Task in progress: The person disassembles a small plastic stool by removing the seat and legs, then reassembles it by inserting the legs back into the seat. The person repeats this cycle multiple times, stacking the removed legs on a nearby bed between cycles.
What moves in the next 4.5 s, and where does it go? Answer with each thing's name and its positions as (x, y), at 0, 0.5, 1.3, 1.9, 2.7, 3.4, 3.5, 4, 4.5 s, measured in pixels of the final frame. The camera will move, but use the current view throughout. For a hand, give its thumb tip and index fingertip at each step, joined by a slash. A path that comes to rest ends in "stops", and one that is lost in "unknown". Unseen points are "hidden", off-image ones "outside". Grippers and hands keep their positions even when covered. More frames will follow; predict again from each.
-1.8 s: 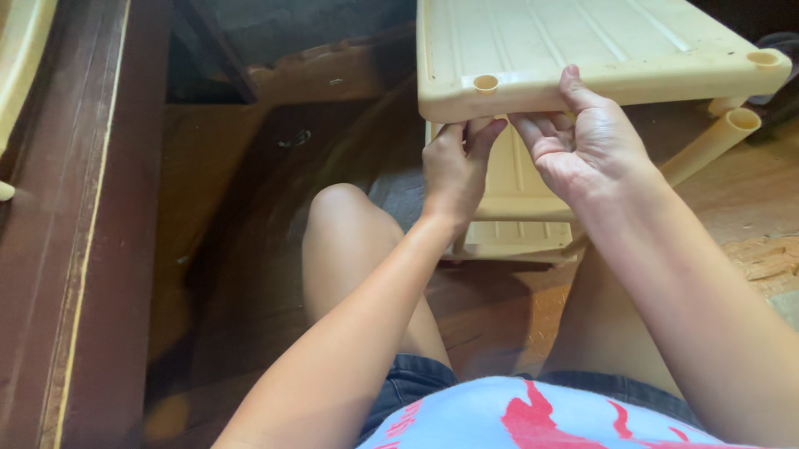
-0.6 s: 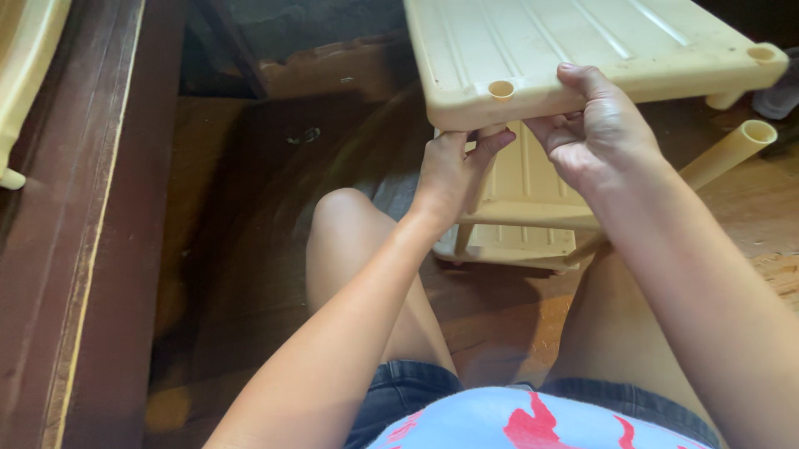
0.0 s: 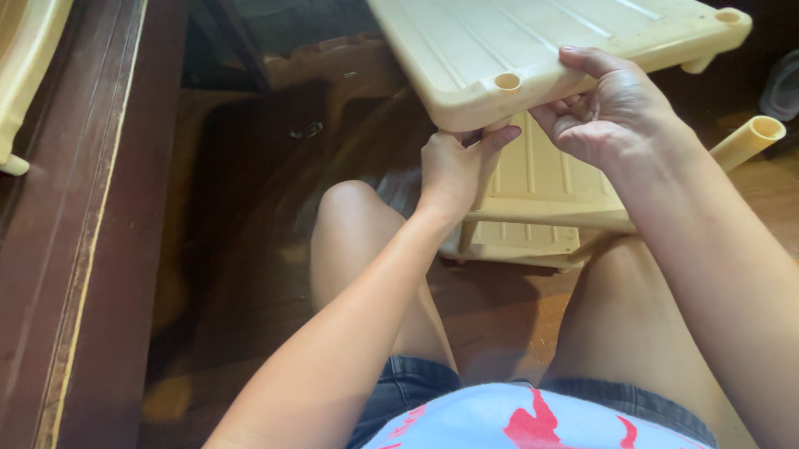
cream plastic ribbed tray: (543, 37) (561, 37) (534, 30) (525, 41) (489, 39) (608, 42) (616, 43) (538, 34) (454, 34)
cream plastic tube leg: (484, 168) (493, 168) (496, 185) (517, 200) (527, 200) (526, 201) (523, 204) (525, 206) (502, 171)
left hand: (508, 140)/(492, 129) (446, 64)/(465, 74) (468, 97)/(466, 101) (476, 107)/(481, 107) (485, 112)/(480, 105) (478, 96)/(479, 97) (480, 93)/(484, 94) (470, 111)/(468, 108) (435, 98)/(435, 94)
right hand: (568, 47)/(555, 61) (583, 68)/(568, 69) (480, 130)/(480, 140) (507, 139)/(514, 145) (511, 131)/(518, 146) (509, 169)/(515, 167) (503, 170)/(515, 166) (508, 139)/(514, 152) (517, 119)/(496, 103)

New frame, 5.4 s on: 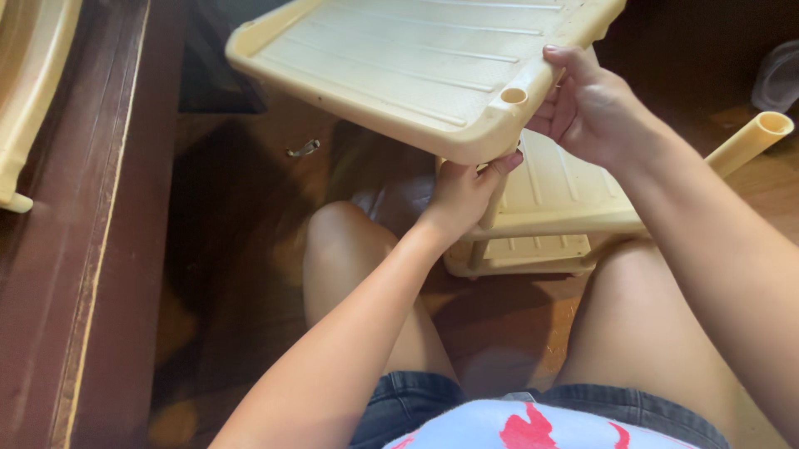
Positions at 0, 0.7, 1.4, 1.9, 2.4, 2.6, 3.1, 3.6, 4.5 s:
cream plastic ribbed tray: (418, 56) (562, 31) (556, 29) (566, 28) (611, 13) (625, 15) (572, 58) (572, 42) outside
cream plastic tube leg: (494, 193) (465, 148) (451, 147) (462, 144) (472, 148) (478, 147) (472, 148) stops
left hand: (519, 157)/(510, 137) (485, 135)/(465, 108) (474, 123)/(455, 99) (489, 125)/(469, 104) (499, 136)/(484, 112) (496, 139)/(487, 120) (425, 52)/(460, 65) (439, 23)/(463, 29) outside
right hand: (553, 45)/(519, 56) (560, 31)/(535, 50) (543, 29)/(526, 41) (567, 33)/(543, 41) outside outside (584, 68)/(572, 64) (612, 34)/(586, 37) outside

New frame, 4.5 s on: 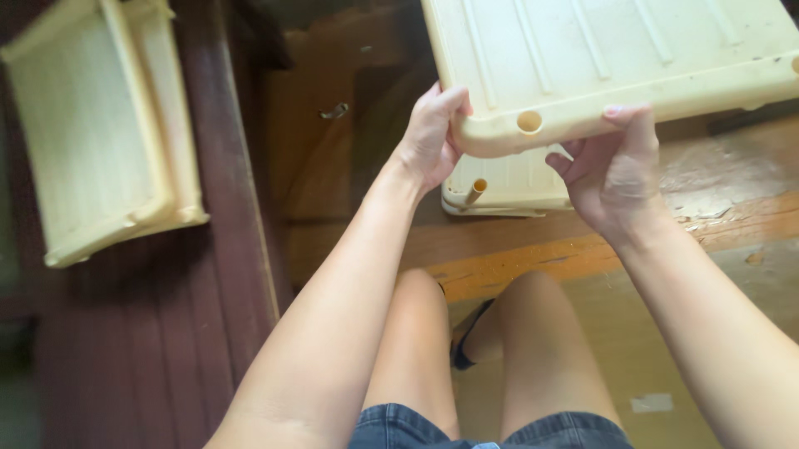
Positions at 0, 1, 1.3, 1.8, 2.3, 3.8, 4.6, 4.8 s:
cream plastic ribbed tray: (612, 56) hidden hidden hidden hidden hidden outside outside
left hand: (469, 101)/(482, 74) (161, 378)/(210, 336) outside unknown
right hand: (615, 102)/(580, 85) outside unknown

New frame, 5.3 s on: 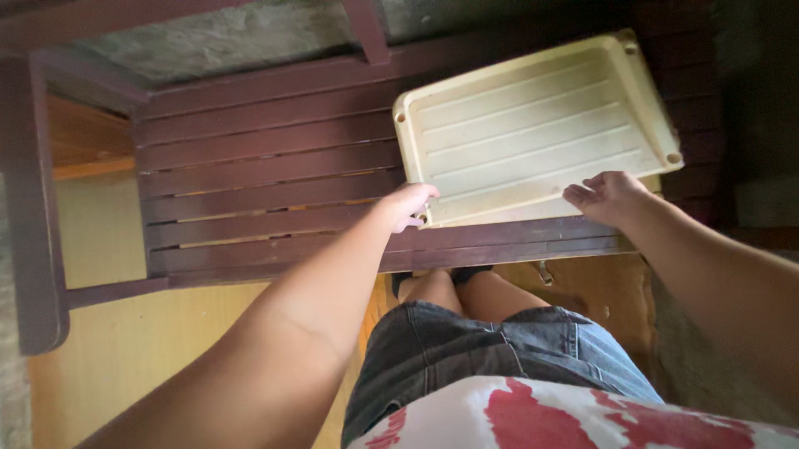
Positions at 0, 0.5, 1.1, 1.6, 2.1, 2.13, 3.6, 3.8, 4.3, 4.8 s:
left hand: (437, 194)/(432, 193) (526, 177)/(546, 181) unknown
right hand: (594, 180)/(579, 181) (798, 199)/(748, 150) unknown

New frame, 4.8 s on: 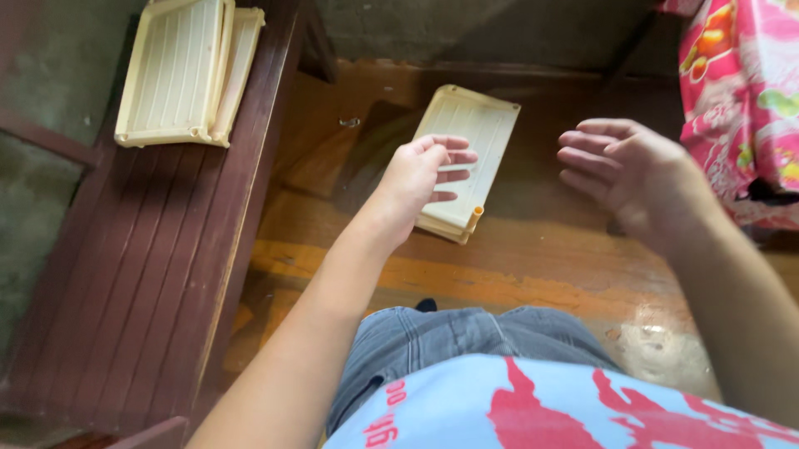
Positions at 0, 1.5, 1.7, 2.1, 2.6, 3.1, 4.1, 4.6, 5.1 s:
cream plastic tube leg: (473, 221) (473, 221) (473, 221) (450, 211) (443, 225) (445, 220) (435, 202) (441, 209) (456, 210)
cream plastic tube leg: (396, 191) (396, 191) (396, 191) (396, 191) (396, 191) (396, 191) (396, 191) (396, 191) (423, 184)
left hand: (444, 152)/(465, 147) (463, 205)/(473, 203) (454, 205)/(461, 204) (450, 214)/(453, 206) (445, 220)/(452, 215) (446, 219)/(452, 215) (436, 219)/(429, 211) (440, 224)/(437, 214) (439, 215)/(421, 201)
right hand: (612, 145)/(584, 127) (512, 200)/(512, 197) (497, 212)/(495, 196) (460, 218)/(456, 209) (452, 214)/(450, 209) (452, 201)/(453, 194) (470, 223)/(459, 207) (483, 218)/(476, 194) (469, 192)/(468, 192)

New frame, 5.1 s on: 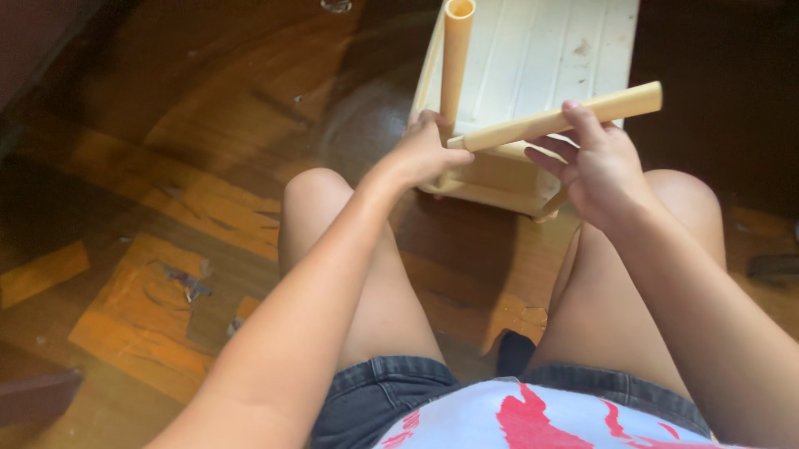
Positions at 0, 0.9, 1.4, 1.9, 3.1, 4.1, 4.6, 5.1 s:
cream plastic tube leg: (558, 118) (560, 175) (555, 160) (546, 125) hidden hidden hidden hidden
cream plastic tube leg: (454, 65) (456, 72) (478, 56) (485, 63) hidden hidden hidden hidden
left hand: (468, 156)/(437, 119) (461, 128)/(444, 119) (473, 91)/(468, 114) (479, 80)/(481, 108) unknown
right hand: (572, 100)/(559, 108) (556, 146)/(552, 149) (554, 127)/(546, 136) (559, 85)/(539, 106) unknown

